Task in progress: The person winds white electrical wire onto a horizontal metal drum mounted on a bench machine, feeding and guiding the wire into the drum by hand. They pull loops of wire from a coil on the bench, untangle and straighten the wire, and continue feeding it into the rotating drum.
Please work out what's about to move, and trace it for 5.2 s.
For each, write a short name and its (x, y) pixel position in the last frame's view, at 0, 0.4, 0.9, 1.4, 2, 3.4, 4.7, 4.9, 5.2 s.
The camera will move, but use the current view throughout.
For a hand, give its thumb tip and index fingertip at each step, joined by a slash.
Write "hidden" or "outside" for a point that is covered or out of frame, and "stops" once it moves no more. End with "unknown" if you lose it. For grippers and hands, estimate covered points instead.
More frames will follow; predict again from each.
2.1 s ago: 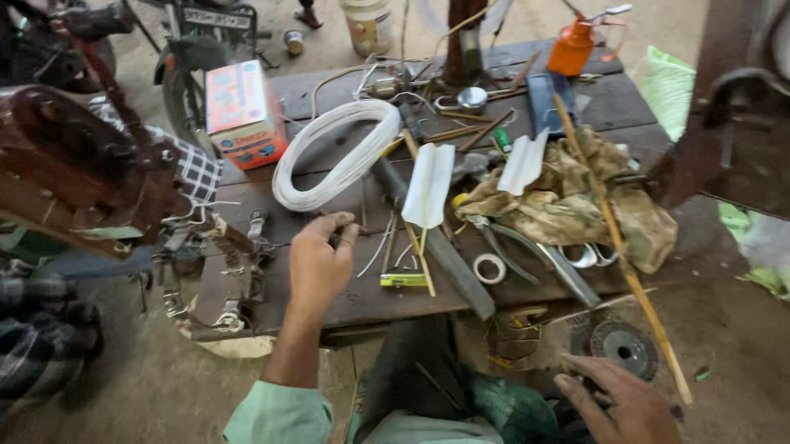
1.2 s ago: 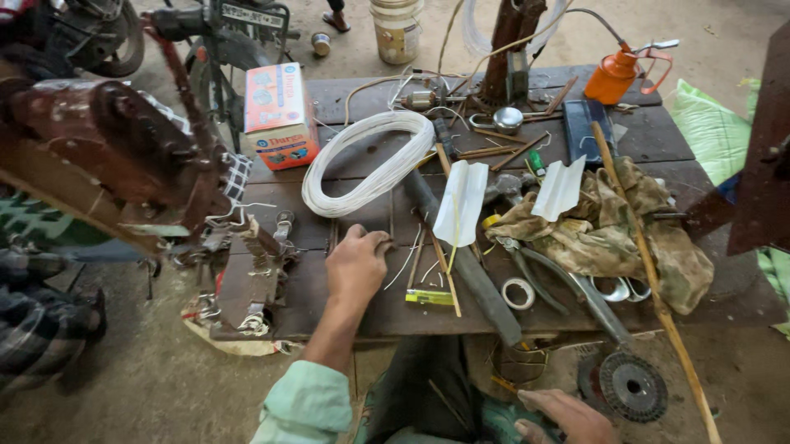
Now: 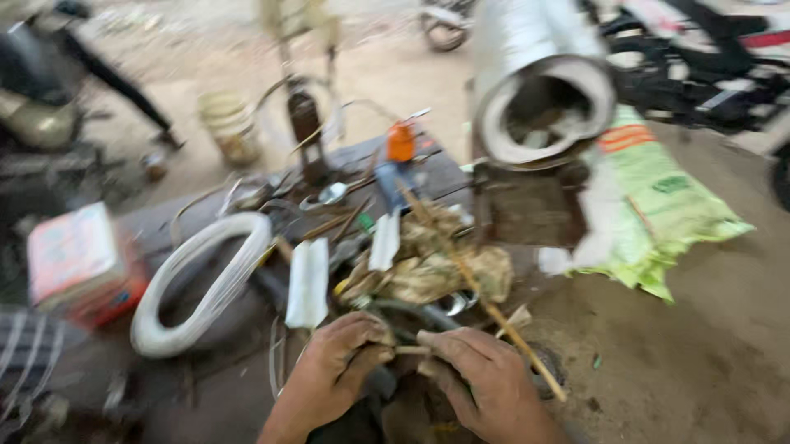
short thin wooden stick: (411, 350) (456, 316) (571, 187) (588, 141) (571, 136) (554, 126) (573, 123) stops
left hand: (388, 351)/(383, 337) (438, 318)/(436, 305) (489, 224)/(459, 172) (513, 227)/(467, 143) (506, 230)/(481, 154) (512, 138)/(468, 59) (510, 140)/(469, 66) stops
right hand: (429, 368)/(425, 328) (477, 339)/(482, 310) (587, 235)/(609, 226) (603, 173)/(615, 172) (582, 159)/(593, 158) (566, 157)/(567, 128) (604, 142)/(602, 142) (604, 141)/(597, 143) (615, 138)/(603, 143)

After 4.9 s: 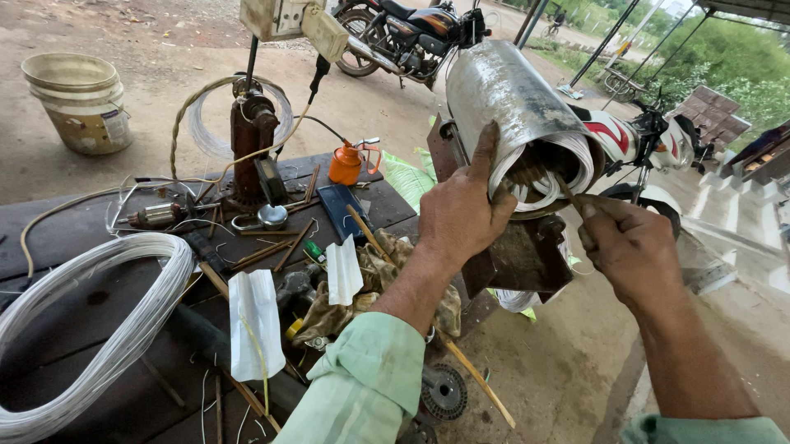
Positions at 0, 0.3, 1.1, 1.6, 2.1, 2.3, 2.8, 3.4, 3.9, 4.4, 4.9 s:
short thin wooden stick: (567, 190) (572, 192) (600, 231) (564, 194) (562, 187) (562, 186) (561, 183) (566, 183) (567, 179) (583, 194) (564, 174)
left hand: (508, 195)/(484, 121) (509, 196)/(486, 122) (515, 199)/(493, 124) (512, 198)/(489, 121) (516, 200)/(492, 121) (519, 198)/(494, 118) (521, 194)/(502, 115) (534, 198)/(517, 120) (529, 201)/(521, 121) (521, 203)/(512, 120) (524, 203)/(515, 119)
right hand: (590, 210)/(577, 208) (599, 209)/(583, 210) (640, 260)/(612, 253) (576, 227)/(571, 201) (578, 216)/(570, 203) (579, 214)/(571, 204) (586, 220)/(568, 192) (585, 216)/(569, 192) (581, 203)/(572, 181) (603, 232)/(595, 211) (600, 192)/(588, 173)

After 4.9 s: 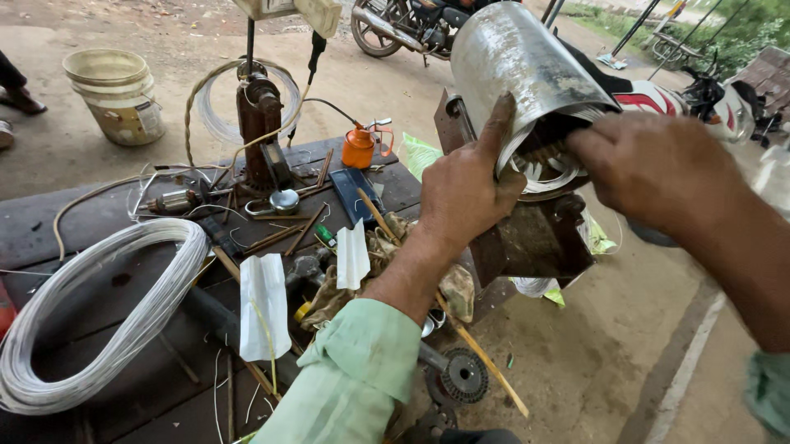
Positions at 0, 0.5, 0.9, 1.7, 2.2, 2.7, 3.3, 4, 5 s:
short thin wooden stick: (558, 147) (575, 164) (557, 177) (573, 168) (586, 162) (590, 168) (578, 153) (651, 325) (561, 301)
left hand: (515, 179)/(502, 90) (517, 180)/(498, 89) (520, 181)/(500, 90) (517, 180)/(502, 88) (522, 184)/(506, 88) (521, 178)/(508, 86) (525, 180)/(513, 85) (508, 176)/(495, 106) (535, 278)/(538, 279)
right hand: (596, 164)/(583, 145) (588, 178)/(602, 179) (562, 213)/(562, 208) (577, 206)/(573, 196) (605, 182)/(604, 169) (597, 194)/(613, 205) (603, 186)/(586, 160) (702, 361)/(706, 360) (569, 327)/(574, 300)

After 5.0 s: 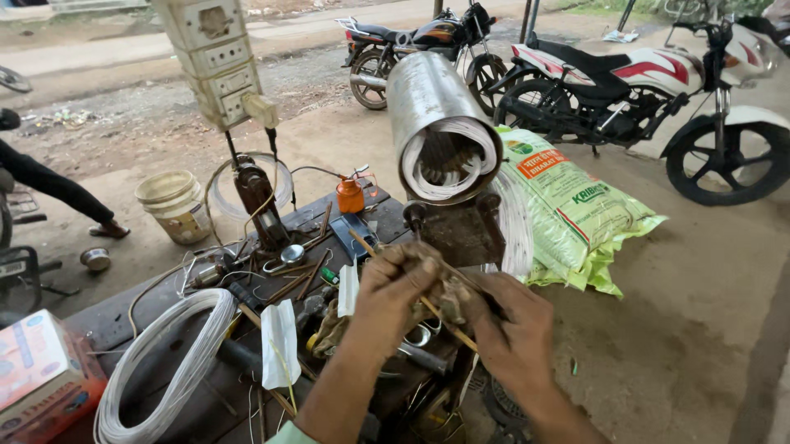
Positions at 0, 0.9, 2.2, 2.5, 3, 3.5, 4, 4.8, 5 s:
short thin wooden stick: (459, 276) (437, 182) (415, 175) (414, 173) (412, 171) hidden hidden hidden hidden
left hand: (432, 263)/(437, 264) (416, 237)/(405, 223) (393, 232)/(394, 227) (393, 153)/(378, 103) (393, 147)/(398, 102) (393, 142)/(392, 115) stops
right hand: (474, 295)/(469, 273) (440, 195)/(444, 186) (409, 195)/(417, 196) (414, 201)/(417, 199) (415, 205)/(416, 197) (411, 197)/(414, 186) (415, 186)/(417, 182) (415, 185)/(415, 186) (415, 192)/(421, 188)

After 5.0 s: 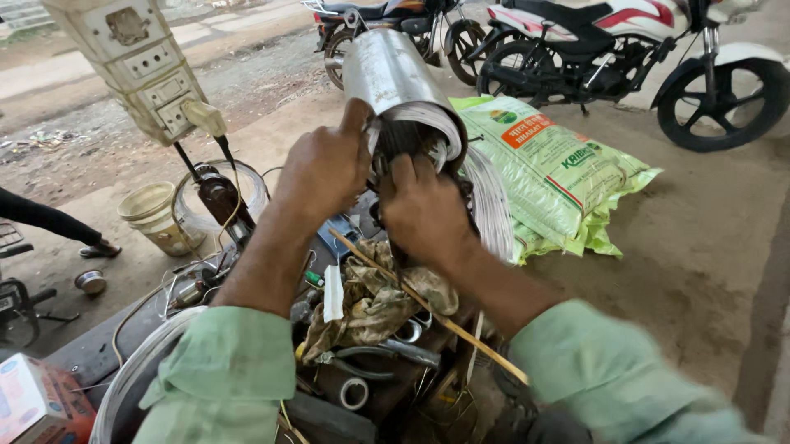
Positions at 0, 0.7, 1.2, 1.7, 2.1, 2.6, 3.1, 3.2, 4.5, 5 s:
silver metal drum (motor stator): (401, 105) (401, 105) (397, 113) (395, 110) (397, 104) (397, 105) (395, 105) (395, 104) (392, 128) (401, 133)
rusty swivel cradle stand: (385, 216) (385, 216) (425, 229) (412, 227) (397, 228) (396, 227) (392, 218) (386, 215) (485, 199) (423, 186)
left hand: (363, 141)/(361, 114) (370, 137)/(362, 106) (377, 174)/(341, 124) (361, 175)/(338, 118) (366, 153)/(337, 129) (371, 148)/(335, 132) (347, 164)/(323, 162) (341, 162)/(321, 166) (350, 99)/(345, 101) (359, 98)/(356, 98)
right hand: (398, 192)/(403, 187) (399, 323)/(392, 309) (348, 335)/(340, 314) (363, 348)/(364, 345) (361, 355)/(370, 349) (352, 363)/(359, 351) (394, 344)/(407, 329) (437, 326)/(445, 304) (514, 111)/(524, 83) (498, 107)/(504, 88)

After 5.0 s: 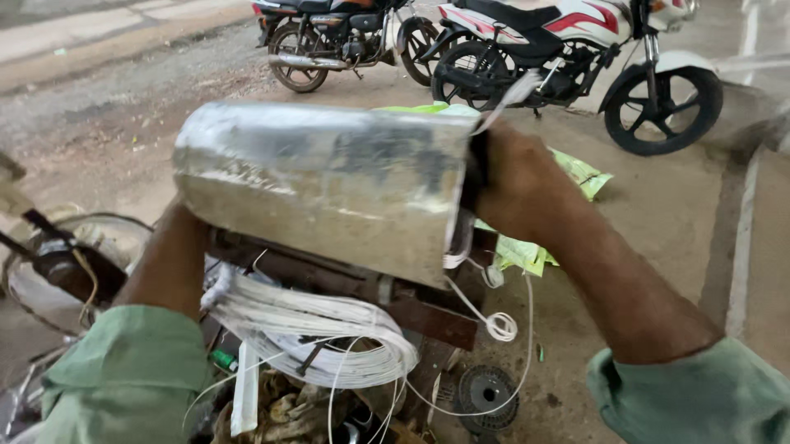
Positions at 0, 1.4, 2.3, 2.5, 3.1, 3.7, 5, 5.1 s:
silver metal drum (motor stator): (328, 187) (332, 261) (344, 250) (340, 266) (335, 274) stops
rusty swivel cradle stand: (352, 290) outside outside outside outside stops
small folded white insulation sheet: (246, 388) (246, 388) (246, 388) (246, 388) (263, 385) outside outside outside
left hand: (271, 138)/(268, 136) (147, 378)/(124, 306) (375, 359)/(245, 285) (366, 371)/(245, 286) outside outside outside outside
right hand: (455, 174)/(463, 147) (443, 312)/(481, 261) (421, 322)/(462, 273) (422, 306)/(455, 249) outside outside outside outside

